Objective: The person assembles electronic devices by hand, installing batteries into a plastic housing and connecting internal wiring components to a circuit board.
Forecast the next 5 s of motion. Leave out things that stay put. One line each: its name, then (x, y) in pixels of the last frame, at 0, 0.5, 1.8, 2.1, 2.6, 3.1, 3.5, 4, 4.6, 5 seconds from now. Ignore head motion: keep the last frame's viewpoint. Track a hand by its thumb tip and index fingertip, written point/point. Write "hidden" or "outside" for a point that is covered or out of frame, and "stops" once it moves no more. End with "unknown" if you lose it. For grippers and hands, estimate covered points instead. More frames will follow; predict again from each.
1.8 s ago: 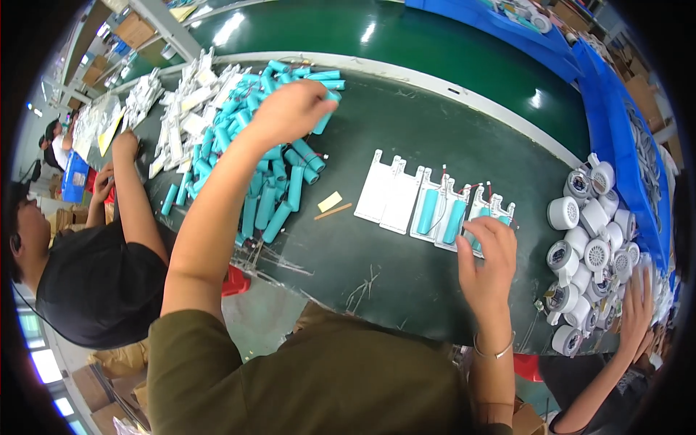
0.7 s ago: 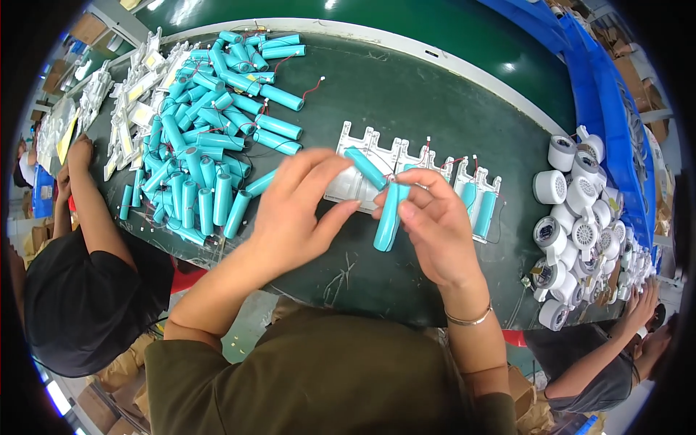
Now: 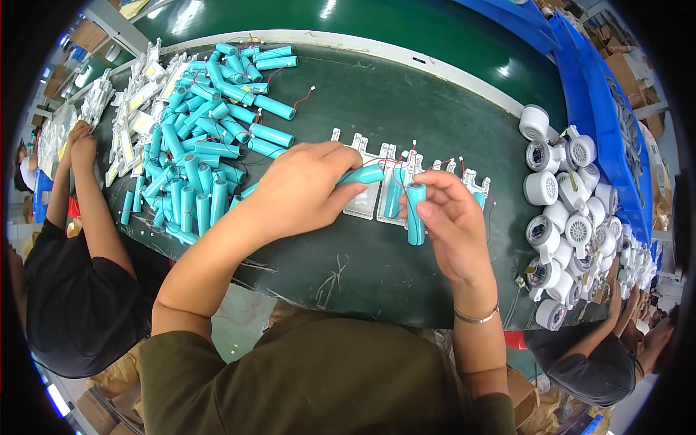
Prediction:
teal battery with wire lead: (415, 214) (432, 247) (433, 206) (413, 208) (382, 203) (367, 214) (418, 198) (371, 188) (367, 189) (363, 190)
left hand: (354, 188)/(353, 169) (358, 175)/(361, 159) (217, 80)/(214, 73) (195, 83)/(185, 64) (373, 205)/(376, 167) (367, 220)/(364, 190) (362, 213)/(379, 143) (350, 217)/(372, 137) (352, 215)/(370, 139) (351, 216)/(366, 139)
right hand: (416, 206)/(414, 179) (428, 222)/(409, 209) (432, 195)/(442, 175) (419, 200)/(424, 175) (395, 231)/(408, 186) (394, 209)/(393, 193) (436, 178)/(436, 168) (379, 166)/(381, 162) (374, 161)/(376, 162) (368, 164)/(371, 161)

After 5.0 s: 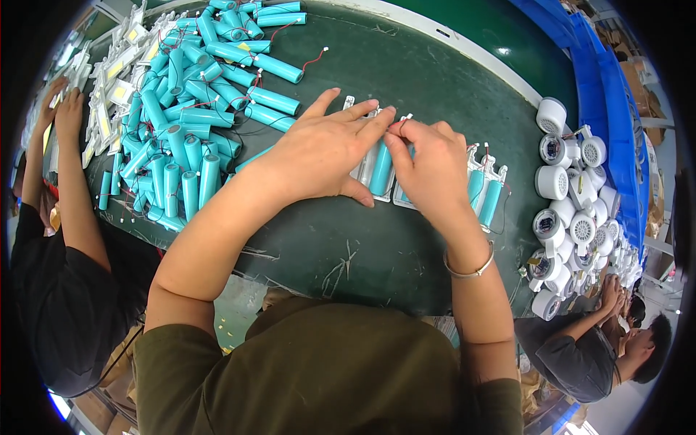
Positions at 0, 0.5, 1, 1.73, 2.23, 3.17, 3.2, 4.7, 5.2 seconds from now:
white handle housing with battery: (492, 199) (492, 199) (475, 194) (496, 213) (504, 218) (543, 198) (542, 199) (551, 201) (548, 210)
white fan head with circuit board: (551, 115) (551, 115) (551, 115) (551, 115) (546, 118) (523, 181) (522, 182) (523, 167) (509, 167)
left hand: (364, 195)/(389, 112) (352, 191)/(382, 111) (451, 173)/(474, 136) (541, 149)/(539, 134) (572, 114)/(567, 110) (544, 177)/(540, 176) (544, 178)/(540, 177) (525, 177)/(535, 174) (486, 184)/(523, 157)
right hand: (389, 139)/(392, 136) (443, 170)/(452, 152) (506, 186)/(494, 187) (507, 201)/(503, 197) (510, 215)/(512, 211) (543, 189)/(541, 184) (542, 189)/(540, 185) (518, 184)/(516, 178) (523, 181)/(521, 176)

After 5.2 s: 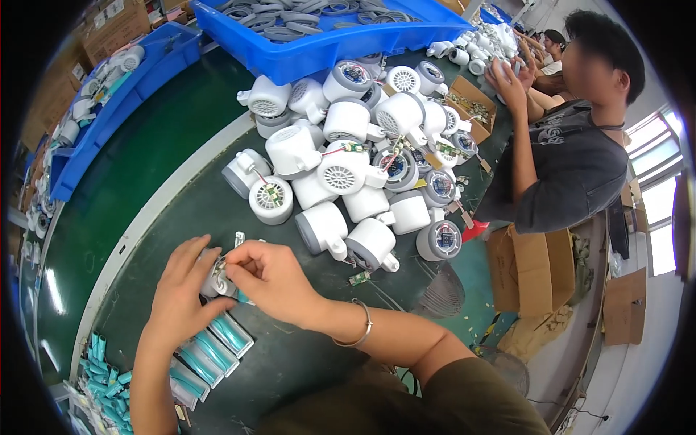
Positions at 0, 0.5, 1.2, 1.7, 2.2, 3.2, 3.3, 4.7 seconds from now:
white handle housing with battery: (244, 281) (225, 285) (224, 286) (222, 291) (222, 278) (55, 292) stops
white handle housing with battery: (229, 333) (229, 333) (229, 333) (229, 333) (229, 333) (229, 333) (229, 333) (263, 330)
white fan head with circuit board: (214, 277) (192, 287) (200, 284) (194, 296) (160, 259) (62, 331) (65, 324) (65, 324)
left hand: (226, 305)/(212, 251) (213, 286)/(208, 244) (235, 263)/(237, 251) (221, 268)/(223, 249) (189, 264)/(169, 221) (90, 314)/(81, 304) (91, 304)/(81, 293) (252, 180)/(245, 140)
right hand: (228, 270)/(225, 267) (246, 251)/(242, 246) (246, 255)/(242, 252) (246, 262)/(242, 260) (251, 256)/(239, 228) (249, 321)/(236, 308) (249, 315)/(237, 302) (253, 307)/(247, 302)

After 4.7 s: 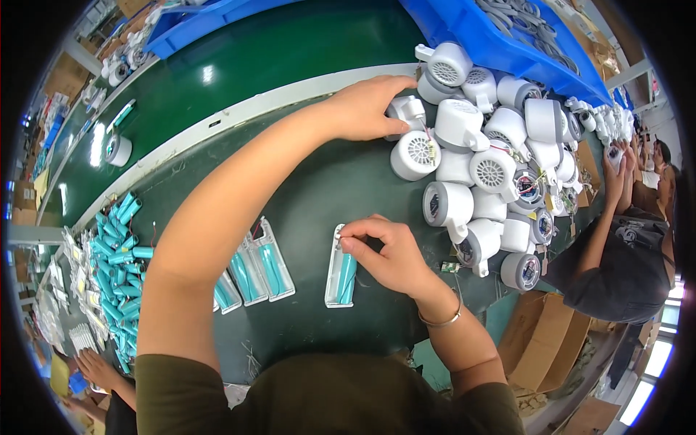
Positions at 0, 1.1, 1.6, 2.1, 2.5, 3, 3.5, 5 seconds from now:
white handle housing with battery: (344, 272) (373, 241) (370, 247) (369, 247) (367, 247) (368, 258) (364, 261) (373, 248)
white fan head with circuit board: (405, 115) (270, 167) (283, 192) (284, 192) (285, 195) (293, 197) (276, 195) hidden
left hand: (404, 128)/(411, 90) (329, 185)/(341, 173) (346, 202)/(357, 190) (351, 209)/(359, 196) (352, 216)/(361, 200) (354, 221)/(361, 210) (334, 230)/(345, 194) (358, 222)/(360, 207)
right hand: (344, 245)/(340, 237) (383, 207)/(380, 205) (364, 218)/(364, 212) (367, 219)/(368, 215) (367, 218)/(367, 212) (366, 231)/(367, 220) (361, 224)/(358, 219) (379, 214)/(379, 206)

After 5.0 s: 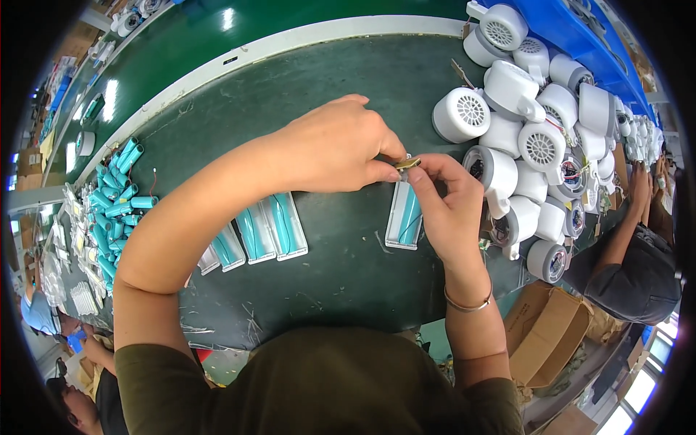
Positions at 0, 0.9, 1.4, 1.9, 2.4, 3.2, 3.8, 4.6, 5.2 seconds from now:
white handle housing with battery: (407, 212) (430, 207) (306, 82) (177, 84) (138, 37) stops
white handle housing with battery: (285, 223) (285, 223) (285, 223) (285, 223) (285, 216) (367, 240) (386, 200) (401, 214) (386, 226)
white fan head with circuit board: hidden (341, 139) (199, 29) (104, 104) stops
white fan head with circuit board: (461, 115) (461, 115) (461, 115) (461, 115) (461, 115) (451, 119) (387, 144) (392, 141) (386, 138)
left hand: (386, 179)/(389, 163) (329, 180)/(344, 115) (231, 50)/(219, 16) (211, 77)/(210, 58) (286, 108)/(284, 92) (447, 52)/(443, 44) (375, 167)/(392, 143) (397, 186)/(422, 173) (380, 206)/(404, 161)
right hand: (410, 173)/(412, 165) (403, 178)/(402, 169) (428, 165)/(427, 154) (335, 195)/(338, 176) (268, 177)/(274, 173) (360, 219)/(357, 211) (406, 177)/(407, 173) (417, 195)/(419, 189) (410, 197)/(411, 190)

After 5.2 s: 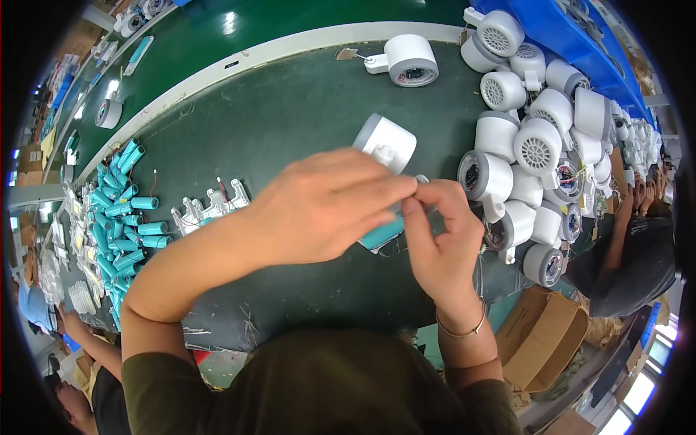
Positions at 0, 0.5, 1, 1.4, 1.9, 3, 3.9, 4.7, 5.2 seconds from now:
white handle housing with battery: (383, 232) (399, 214) (378, 230) (387, 228) (376, 229) (383, 229) (149, 40) stops
white handle housing with battery: (235, 199) (235, 199) (235, 199) (235, 199) (235, 199) (235, 199) (235, 199) (383, 215) (398, 201)
white fan head with circuit board: (384, 145) (371, 149) (332, 155) (340, 149) (310, 139) (306, 146) (116, 80) stops
white fan head with circuit board: (411, 60) (411, 60) (411, 60) (411, 60) (411, 60) (411, 60) (411, 60) (383, 73) (379, 125)
left hand: (377, 211)/(402, 167) (332, 174)/(362, 118) (303, 178)/(331, 131) (315, 174)/(349, 121) (364, 198)/(367, 177) (310, 176)/(334, 91) (187, 89)/(188, 66) (360, 100)/(370, 91) (386, 166)/(381, 148)
right hand: (408, 203)/(409, 196) (406, 192)/(406, 181) (374, 197)/(382, 180) (392, 191)/(391, 173) (395, 200)/(398, 181) (393, 211)/(405, 175) (277, 208)/(280, 181) (376, 191)/(373, 182) (400, 178)/(397, 169)

